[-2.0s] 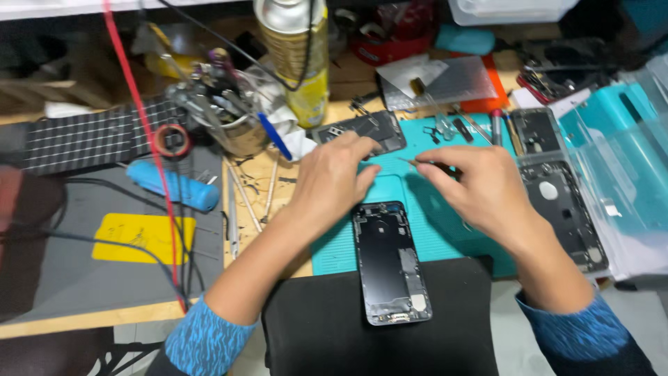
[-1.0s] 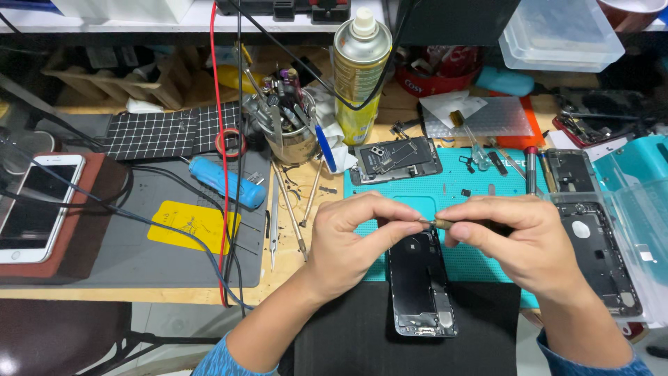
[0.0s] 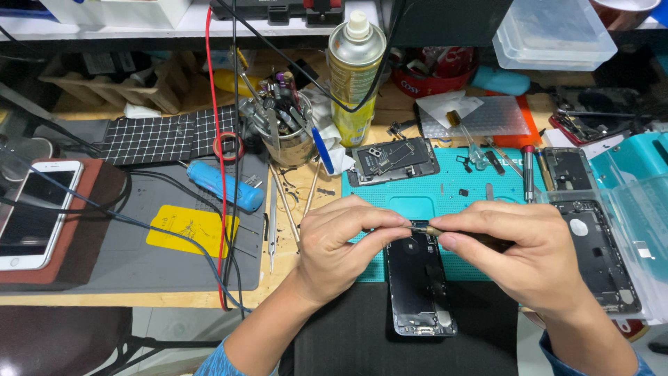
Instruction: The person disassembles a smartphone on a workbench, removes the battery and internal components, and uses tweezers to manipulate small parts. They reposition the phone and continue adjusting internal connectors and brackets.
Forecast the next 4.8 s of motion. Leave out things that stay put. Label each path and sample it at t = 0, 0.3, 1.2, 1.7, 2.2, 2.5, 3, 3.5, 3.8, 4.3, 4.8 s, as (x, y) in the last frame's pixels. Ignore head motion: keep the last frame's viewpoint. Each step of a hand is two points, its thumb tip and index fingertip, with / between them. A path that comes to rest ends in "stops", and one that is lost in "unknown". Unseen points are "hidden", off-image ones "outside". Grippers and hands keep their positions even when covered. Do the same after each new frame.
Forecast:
brown-handled precision screwdriver: (472, 237) (474, 238) (493, 217) (485, 241) (446, 246) (435, 242) (432, 242) (431, 243) (428, 240) (426, 241) (424, 238)
left hand: (403, 231)/(401, 223) (405, 231)/(403, 222) (402, 218)/(399, 202) (415, 220)/(412, 218) (389, 234)/(387, 231) stops
right hand: (447, 243)/(440, 224) (448, 243)/(441, 224) (471, 216)/(470, 201) (464, 238)/(464, 237) (432, 246)/(431, 235) (419, 242)/(418, 233) (416, 241)/(415, 233) (414, 240)/(414, 231) (413, 239)/(412, 231) stops

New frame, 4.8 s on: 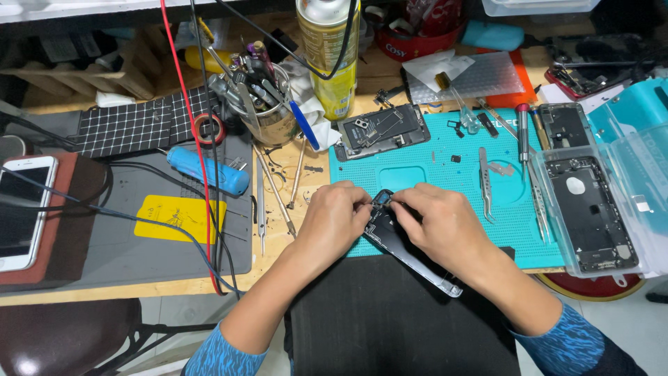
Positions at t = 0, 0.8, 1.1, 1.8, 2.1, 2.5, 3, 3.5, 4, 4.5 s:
black iPhone rear housing: (413, 247) (417, 250) (418, 252) (417, 255) (418, 254) (432, 251) (417, 247) (404, 256) (398, 278) (373, 278)
brown-handled precision screwdriver: (408, 210) (409, 211) (409, 212) (407, 219) (409, 220) (436, 204) (475, 181) (477, 208) (474, 223) (450, 229)
left hand: (369, 206)/(367, 204) (373, 208)/(371, 205) (373, 211)/(372, 207) (373, 212)/(371, 209) (374, 213)/(372, 210) (382, 207)/(377, 203) (394, 184)/(396, 180) (393, 211)/(394, 203) (384, 220)/(389, 215) (368, 210)/(377, 191)
right hand: (393, 209)/(394, 200) (394, 210)/(395, 197) (394, 217)/(394, 198) (392, 220)/(398, 211) (395, 222)/(398, 212) (436, 194)/(437, 185) (438, 190)/(440, 189) (429, 212)/(440, 216) (421, 237)/(434, 226) (405, 245)/(405, 231)

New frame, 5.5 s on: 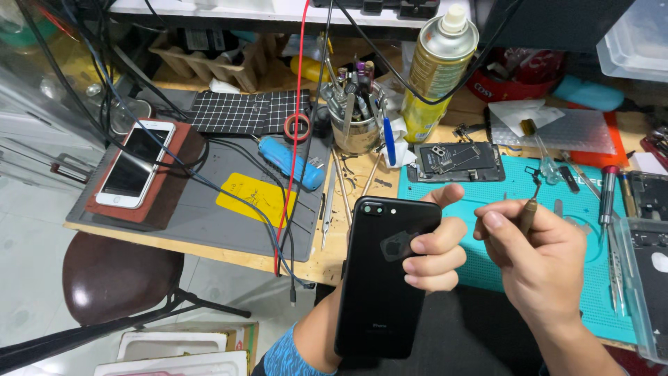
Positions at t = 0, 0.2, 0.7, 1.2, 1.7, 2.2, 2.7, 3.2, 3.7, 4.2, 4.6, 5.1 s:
black iPhone rear housing: (386, 280) (386, 280) (385, 289) (386, 285) (409, 265) (448, 229) (446, 235) (458, 236) (450, 214) (568, 168) (571, 182) (566, 188)
brown-handled precision screwdriver: (526, 217) (526, 217) (525, 219) (521, 220) (525, 218) (518, 225) (527, 217) (539, 210) (508, 223) (614, 189) (615, 198) (609, 200)
left hand: (385, 201)/(455, 202) (395, 205)/(457, 205) (397, 219)/(465, 220) (396, 217)/(465, 217) (410, 197)/(451, 180) (457, 180)/(438, 164) (435, 186)/(445, 174) (434, 221)/(442, 224) (430, 201)/(429, 173) (428, 197)/(425, 176) (435, 230)/(431, 217) (438, 233)/(437, 227)
right hand: (495, 219)/(486, 211) (493, 218)/(486, 211) (495, 220)/(486, 215) (493, 221)/(486, 215) (493, 221)/(483, 210) (476, 229)/(478, 215) (486, 218)/(487, 211) (497, 211)/(497, 204) (458, 238)/(489, 189) (548, 210)/(619, 134) (555, 225)/(612, 142) (554, 230)/(618, 160)

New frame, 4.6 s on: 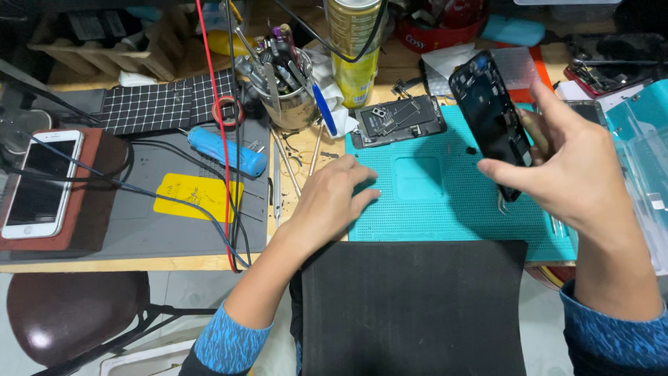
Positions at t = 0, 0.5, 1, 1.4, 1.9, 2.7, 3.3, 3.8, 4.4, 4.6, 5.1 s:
black iPhone rear housing: (493, 122) (491, 129) (491, 129) (492, 129) (491, 127) (479, 130) (493, 128) (509, 121) (516, 125) stops
brown-handled precision screwdriver: (532, 131) (530, 134) (531, 134) (532, 135) (529, 135) (519, 137) (531, 136) (547, 134) (555, 136) (552, 139) (558, 138)
left hand: (376, 194)/(370, 182) (380, 196)/(379, 190) (387, 182)/(379, 179) (394, 187)/(390, 184) (400, 169)/(398, 165) (372, 182)/(371, 175) (401, 167)/(393, 164) (383, 164)/(373, 151) (393, 158)/(389, 156) (395, 155)/(391, 154) (362, 146)/(376, 135)
right hand: (484, 168)/(524, 75) (484, 172)/(534, 92) (482, 171)/(536, 89) (482, 172)/(532, 92) (479, 168)/(526, 87) (473, 171)/(516, 91) (483, 171)/(531, 93) (498, 168)/(540, 87) (504, 169)/(557, 92) stops

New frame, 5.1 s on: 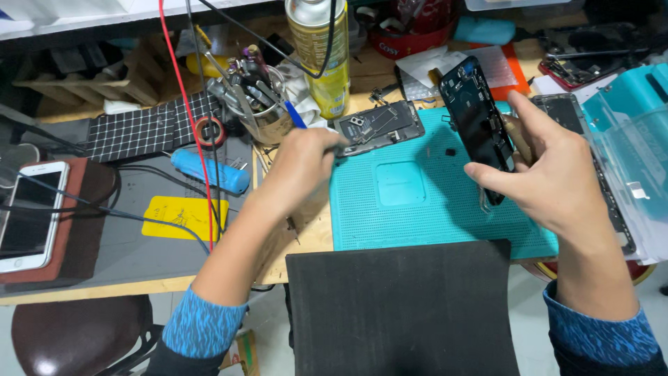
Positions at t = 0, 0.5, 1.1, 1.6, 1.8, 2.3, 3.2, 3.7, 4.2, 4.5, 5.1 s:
black iPhone rear housing: (479, 127) (467, 132) (467, 135) (479, 122) (474, 127) (479, 127) (436, 170) (384, 211) (383, 213) (392, 211) (392, 211)
brown-handled precision screwdriver: (518, 137) (501, 139) (509, 144) (517, 135) (512, 137) (520, 139) (471, 171) (392, 200) (400, 195) (519, 144) hidden
left hand: (335, 157)/(347, 145) (358, 170)/(353, 167) (378, 162)/(370, 159) (396, 176)/(379, 167) (412, 202)/(412, 198) (407, 193)/(412, 188) (358, 154)/(363, 143) (328, 205)/(328, 183) (336, 203)/(331, 178) (383, 180)/(378, 152) (381, 185)/(374, 169)
right hand: (472, 171)/(513, 95) (461, 174)/(498, 98) (464, 177)/(502, 99) (471, 168)/(510, 91) (469, 170)/(514, 93) (473, 171)/(517, 95) (451, 215)/(456, 121) (404, 238)/(370, 159) (401, 233)/(387, 161) (507, 142)/(506, 140) (490, 155)/(505, 156)

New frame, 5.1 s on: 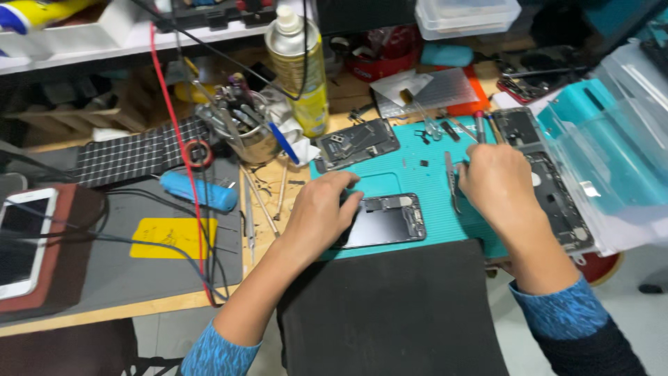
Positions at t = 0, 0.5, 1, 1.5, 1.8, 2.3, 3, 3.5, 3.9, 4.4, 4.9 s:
phone logic board: (361, 139) (362, 136) (363, 133) (385, 129) (377, 157) (347, 163) (360, 198) (362, 200) (354, 202) stops
left hand: (359, 194)/(353, 179) (348, 153)/(340, 140) (365, 132)/(346, 119) (360, 144)/(340, 118) (335, 156)/(344, 148) (323, 165)/(330, 167) (322, 218)/(322, 202) (333, 213)/(316, 201) (326, 211)/(316, 198) (324, 208)/(318, 198) (321, 207)/(317, 200)
right hand: (459, 164)/(472, 163) (367, 127)/(371, 118) (367, 114)/(369, 135) (393, 137)/(398, 122) (393, 165)/(386, 151) (365, 178)/(360, 161) (379, 198)/(375, 187) (381, 202)/(377, 191) (373, 205)/(370, 195) (368, 205)/(366, 196) (368, 207)/(366, 197)

